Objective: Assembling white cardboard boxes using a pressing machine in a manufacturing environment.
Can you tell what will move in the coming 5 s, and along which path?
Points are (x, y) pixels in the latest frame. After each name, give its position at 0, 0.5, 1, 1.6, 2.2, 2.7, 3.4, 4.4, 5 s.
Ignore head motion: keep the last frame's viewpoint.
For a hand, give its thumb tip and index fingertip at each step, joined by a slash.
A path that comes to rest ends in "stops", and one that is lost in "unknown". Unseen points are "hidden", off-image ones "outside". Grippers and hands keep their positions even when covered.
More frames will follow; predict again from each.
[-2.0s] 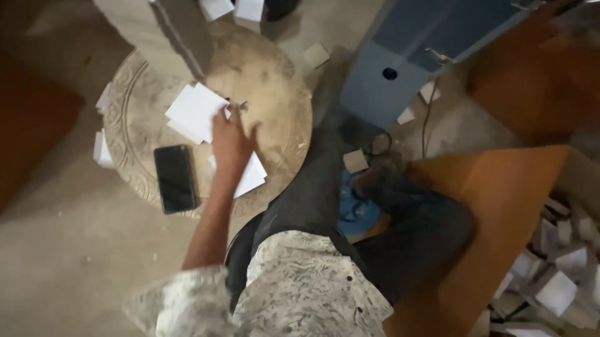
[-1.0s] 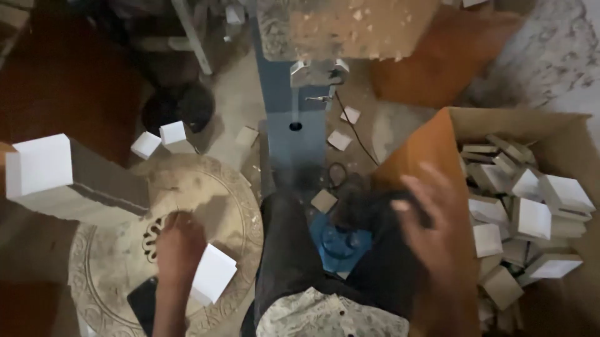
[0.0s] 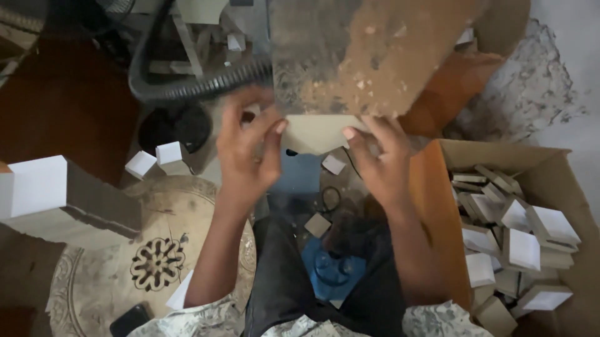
white cardboard box blank: (317, 131) (316, 115) (294, 146) (315, 123) (324, 114) (325, 117) (319, 115) (343, 221) (438, 227)
left hand: (281, 124)/(283, 111) (279, 127)/(283, 107) (272, 165)/(272, 145) (286, 121)/(282, 110) (304, 136)/(309, 118) (298, 128)/(304, 111) (285, 119)/(277, 98) (321, 273)/(291, 163) (320, 295)/(294, 214)
right hand: (351, 131)/(357, 117) (355, 124)/(374, 105) (328, 121)/(340, 107) (347, 127)/(356, 116) (357, 129)/(381, 106) (350, 135)/(360, 107) (349, 117)/(361, 94) (350, 253)/(355, 256) (473, 317)/(486, 229)

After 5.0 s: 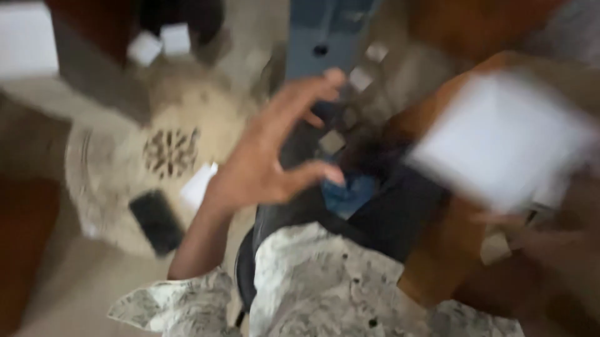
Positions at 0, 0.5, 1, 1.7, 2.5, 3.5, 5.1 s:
white cardboard box blank: (502, 139) (546, 153) (581, 164) stops
white cardboard box blank: (200, 186) (219, 177) (286, 200) outside outside outside hidden
left hand: (345, 192)/(335, 88) (239, 192)/(235, 175) (265, 194)/(268, 190) outside outside outside outside
right hand: (508, 239)/(569, 146) (490, 220)/(517, 205) (335, 185)/(340, 148) outside outside outside unknown

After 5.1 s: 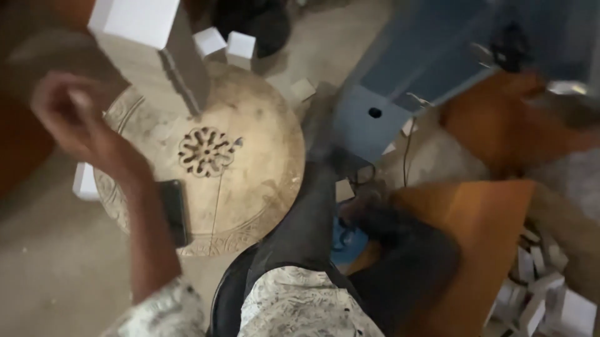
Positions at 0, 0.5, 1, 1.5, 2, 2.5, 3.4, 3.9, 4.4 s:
tall stack of cardboard blanks: (155, 51) (160, 80) (282, 138) (317, 139) stops
white cardboard box blank: hidden hidden hidden (292, 143) (348, 180) (492, 105) (500, 106) (521, 102) (570, 104)
left hand: (99, 95)/(86, 77) (128, 84)/(143, 78) (233, 136)/(242, 132) (235, 136)/(232, 125) (327, 201)/(331, 195) (486, 75)/(540, 52) (479, 77)/(505, 55) (489, 71)/(508, 58) (504, 91)/(534, 80)

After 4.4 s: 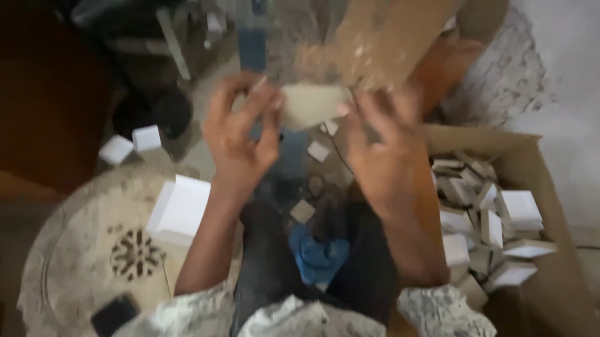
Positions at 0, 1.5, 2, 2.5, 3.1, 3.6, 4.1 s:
white cardboard box blank: (311, 105) (502, 233) (507, 220) stops
white cardboard box blank: hidden (192, 237) (302, 152) (317, 137) (343, 136) (328, 125) (326, 118)
left hand: (282, 112)/(285, 99) (220, 245)/(217, 245) (263, 145)/(260, 127) (285, 145)/(295, 132) (291, 140)/(305, 127) (286, 134)/(301, 111) (300, 126)/(311, 107)
right hand: (341, 112)/(366, 87) (502, 266)/(536, 261) (331, 153)/(356, 121) (340, 139)/(350, 127) (350, 140)/(369, 110) (340, 135)/(354, 106) (346, 128)/(359, 103)

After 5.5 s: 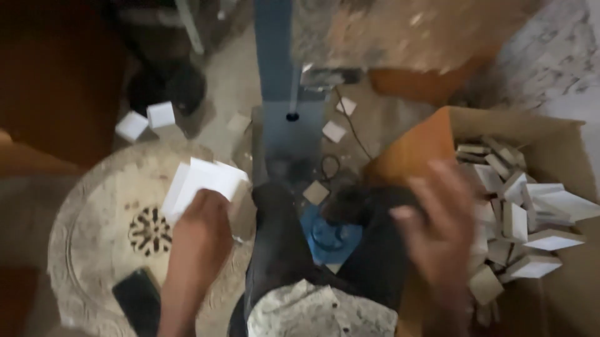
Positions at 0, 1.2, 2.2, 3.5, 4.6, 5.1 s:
white cardboard box blank: (206, 185) (316, 78) (356, 73) hidden hidden hidden
white cardboard box blank: hidden hidden hidden (316, 178) (318, 70) (319, 76)
left hand: (224, 200)/(223, 198) (285, 64)/(277, 51) (318, 84)/(340, 63) (260, 184)/(256, 174) (278, 60)/(285, 47) (270, 73)/(282, 58)
right hand: (400, 206)/(417, 181) (351, 80)/(364, 67) (363, 87)/(386, 51) (344, 194)/(366, 147) (355, 72)/(362, 47) (351, 82)/(360, 61)

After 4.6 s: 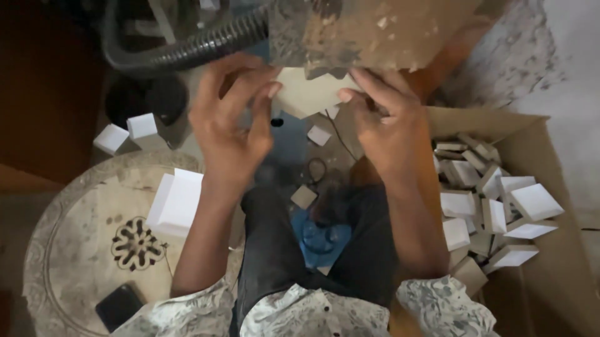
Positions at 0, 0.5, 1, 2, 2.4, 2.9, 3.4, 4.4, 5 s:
white cardboard box blank: hidden hidden hidden (194, 203) (202, 205) (310, 166) (320, 99) (304, 80) (310, 94)
left hand: (269, 84)/(275, 73) (261, 97)/(273, 83) (266, 99)/(275, 79) (215, 227)/(217, 226) (218, 228)/(220, 225) (266, 172)/(263, 159) (271, 99)/(285, 71) (269, 87)/(263, 69) (260, 89)/(272, 78)
right hand: (347, 92)/(354, 67) (344, 103)/(352, 82) (348, 98)/(361, 68) (516, 254)/(526, 245) (369, 210)/(370, 196) (327, 178)/(346, 141) (352, 104)/(360, 94) (343, 88)/(351, 66) (348, 97)/(360, 75)

